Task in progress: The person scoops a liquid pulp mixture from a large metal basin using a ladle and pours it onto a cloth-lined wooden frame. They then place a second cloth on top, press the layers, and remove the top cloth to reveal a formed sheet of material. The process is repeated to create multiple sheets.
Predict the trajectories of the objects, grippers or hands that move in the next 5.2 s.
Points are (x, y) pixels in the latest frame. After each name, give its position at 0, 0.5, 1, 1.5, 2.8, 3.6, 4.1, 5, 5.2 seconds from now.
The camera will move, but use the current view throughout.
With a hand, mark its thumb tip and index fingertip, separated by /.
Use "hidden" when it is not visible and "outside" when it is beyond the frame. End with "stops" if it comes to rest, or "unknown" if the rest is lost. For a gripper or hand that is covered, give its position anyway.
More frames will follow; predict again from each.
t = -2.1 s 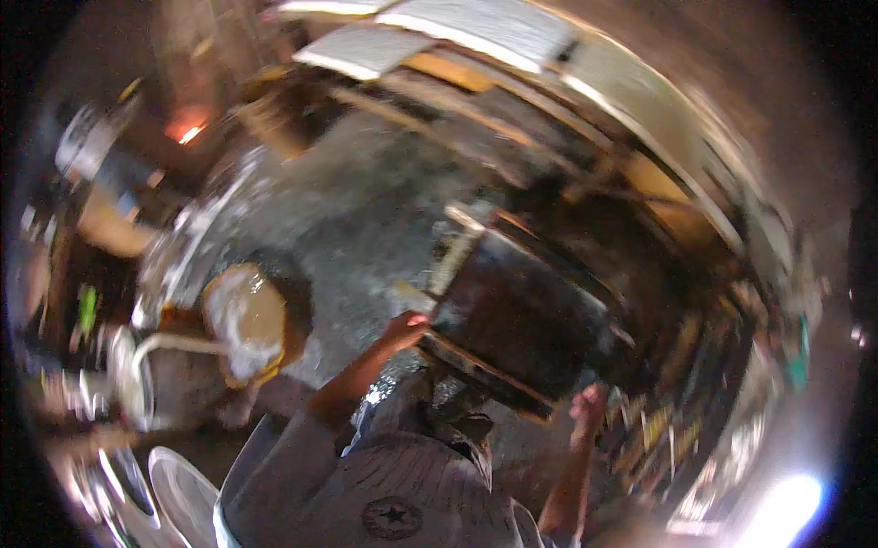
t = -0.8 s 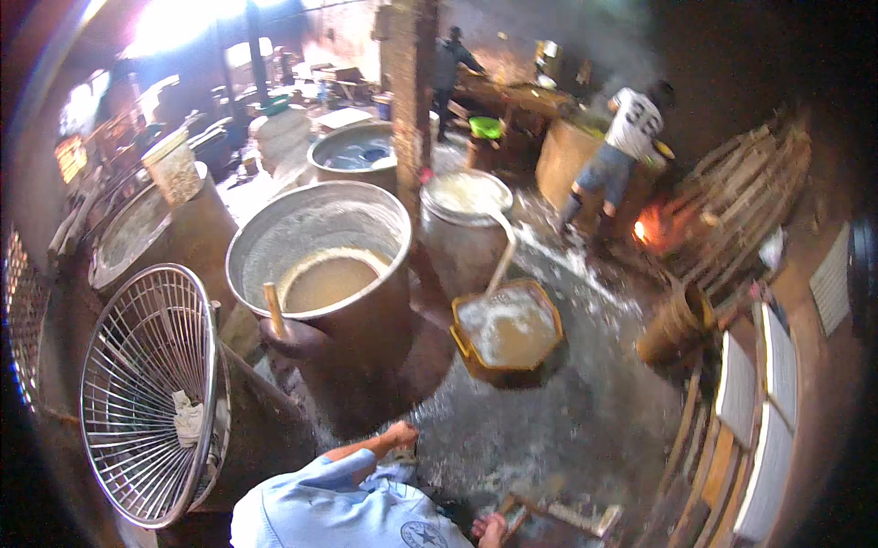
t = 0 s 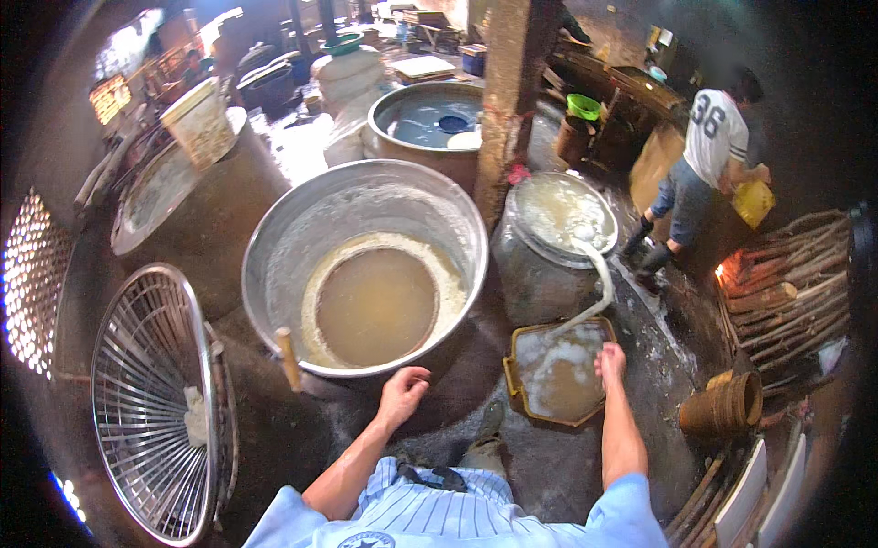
white curved hose: (605, 290) (585, 290) (724, 360) (654, 326) (539, 320) (513, 331) stops
left hand: (425, 384)/(425, 375) (421, 332)/(408, 332) (424, 331)/(412, 333) (422, 332)/(411, 333) (428, 330)/(419, 331) (453, 325)/(446, 323) (521, 457)/(519, 455) outside outside
right hand: (603, 351)/(603, 347) (579, 299)/(587, 294) (714, 381)/(718, 383) (648, 332)/(649, 338) (530, 324)/(538, 327) outside outside outside outside

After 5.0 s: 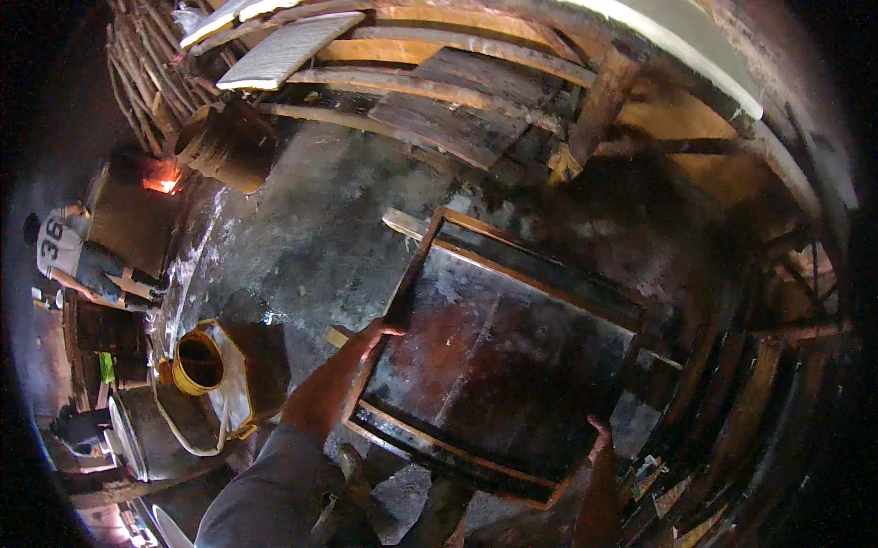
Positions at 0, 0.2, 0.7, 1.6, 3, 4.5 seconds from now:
reddish-brown framed wooden board: (497, 359) (473, 377) (358, 441) (134, 430) (112, 451) (104, 415)
left hand: (408, 338)/(410, 334) (398, 350)/(401, 344) (332, 412)/(348, 414) (135, 448)/(142, 447) (146, 477)/(151, 479) (134, 443)/(149, 437)
right hand: (598, 420)/(598, 409) (603, 408)/(602, 400) (528, 326)/(536, 313) (133, 361)/(150, 356) (106, 374)/(96, 352) (430, 521)/(434, 516)

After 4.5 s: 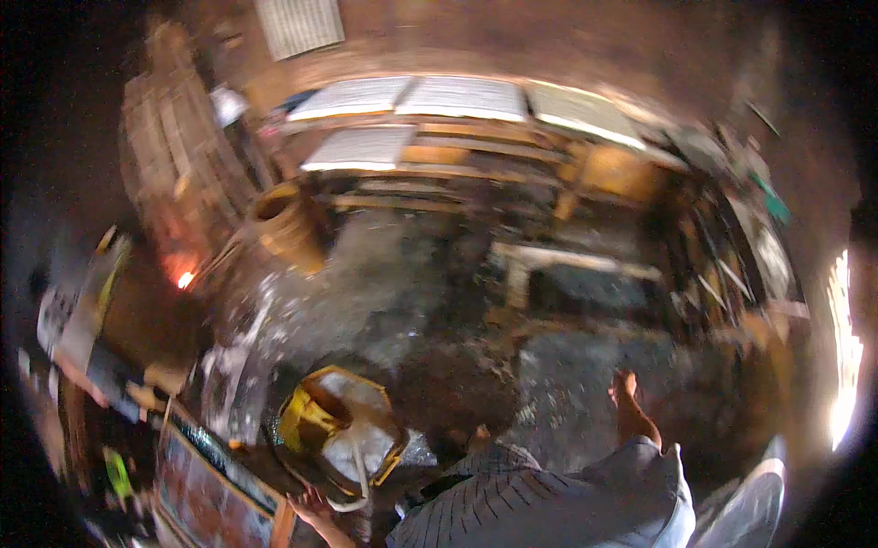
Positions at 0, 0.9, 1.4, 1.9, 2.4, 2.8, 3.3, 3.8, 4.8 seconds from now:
wooden mold frame with grid base: (757, 240) (757, 240) (769, 270) (700, 299) (626, 303) (596, 298) stops
large white cloth: (771, 253) (771, 253) (774, 279) (700, 334) (639, 336) (604, 328) (595, 336) (614, 342) (622, 386)
left hand: (284, 494)/(296, 488) (749, 325)/(738, 317) (752, 288)/(744, 285) (641, 263)/(639, 268) (564, 296)/(560, 299) (536, 299)/(532, 298) (534, 304)/(525, 293) (616, 286)/(626, 288) (617, 384)/(607, 376)
right hand: (617, 373)/(615, 376) (658, 454)/(657, 453) (744, 416)/(739, 419) (768, 339)/(764, 337) (703, 322)/(705, 317) (654, 329)/(654, 328) (626, 312)/(637, 304) (652, 324)/(648, 318) (724, 366)/(714, 363)

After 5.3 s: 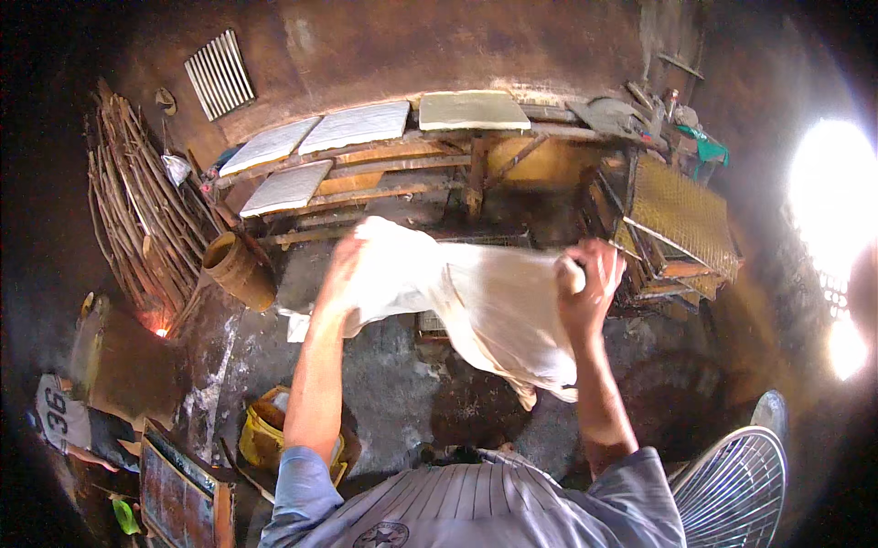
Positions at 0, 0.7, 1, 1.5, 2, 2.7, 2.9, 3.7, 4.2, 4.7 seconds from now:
large white cloth: (473, 299) (543, 306) (490, 314) (469, 315) (473, 315) (459, 322) (423, 312) (417, 334) (450, 344) (475, 332)
left hand: (390, 241)/(400, 238) (448, 344)/(446, 324) (340, 250)/(350, 247) (467, 280)/(441, 256) (400, 236)/(403, 226) (277, 231)/(279, 223) (244, 209)/(251, 197) (262, 301)/(251, 276) (309, 311)/(321, 318) (275, 311)/(287, 291)
right hand: (558, 270)/(570, 261) (655, 234)/(651, 211) (631, 291)/(631, 273) (482, 290)/(486, 278) (540, 283)/(499, 252) (663, 310)/(650, 286) (659, 338)/(657, 327) (628, 276)/(630, 265) (670, 297)/(662, 295) (674, 270)/(684, 257)

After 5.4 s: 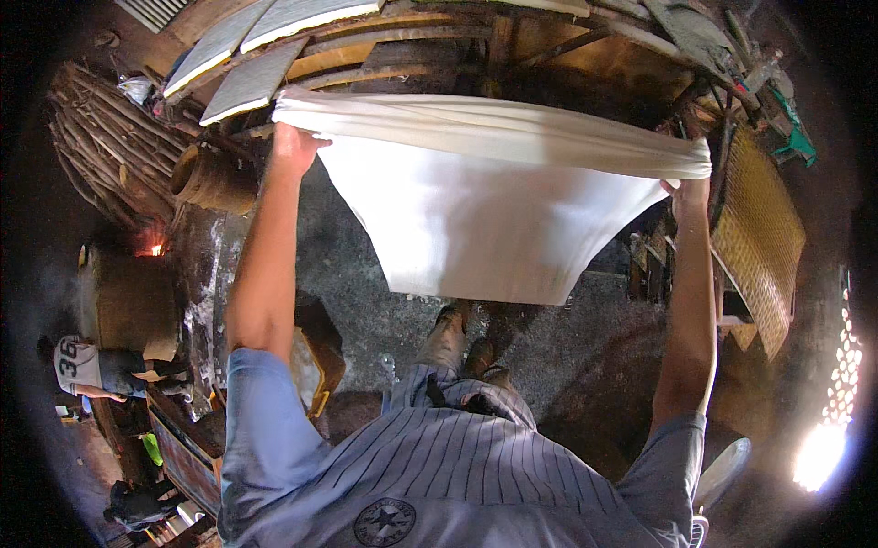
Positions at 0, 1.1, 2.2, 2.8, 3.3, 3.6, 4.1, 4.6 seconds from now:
large white cloth: (483, 192) (472, 215) (479, 241) stops
left hand: (281, 100)/(308, 96) (369, 174)/(368, 176) (382, 313)/(381, 312) (430, 309)/(428, 304) (420, 397)/(425, 389) (377, 349)/(381, 346) (379, 372)/(378, 373) (414, 515)/(420, 509)
right hand: (695, 141)/(681, 136) (585, 182)/(588, 183) (552, 330)/(556, 332) (498, 320)/(505, 315) (471, 460)/(474, 456) (431, 533)/(446, 540) outside (345, 536)/(341, 533)

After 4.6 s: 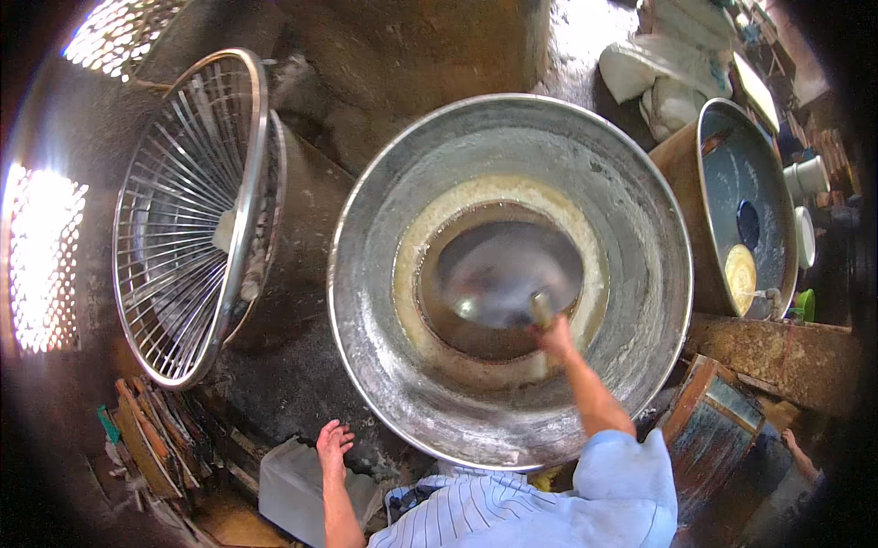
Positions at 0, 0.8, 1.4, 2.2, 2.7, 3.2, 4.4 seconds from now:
metal ladle with wooden handle: (502, 278) (499, 307) (413, 333) (562, 244) (501, 305) (473, 297) (569, 244)
left hand: (341, 431)/(340, 424) (345, 480)/(343, 477) (362, 449)/(363, 443) (354, 469)/(354, 464) (344, 481)/(341, 479) (361, 462)/(360, 455) (359, 479)/(359, 476)
right hand: (535, 327)/(544, 325) (495, 362)/(497, 363) (429, 407)/(432, 408) (573, 301)/(584, 299) (508, 350)/(511, 351) (476, 366)/(479, 369) (587, 296)/(599, 289)

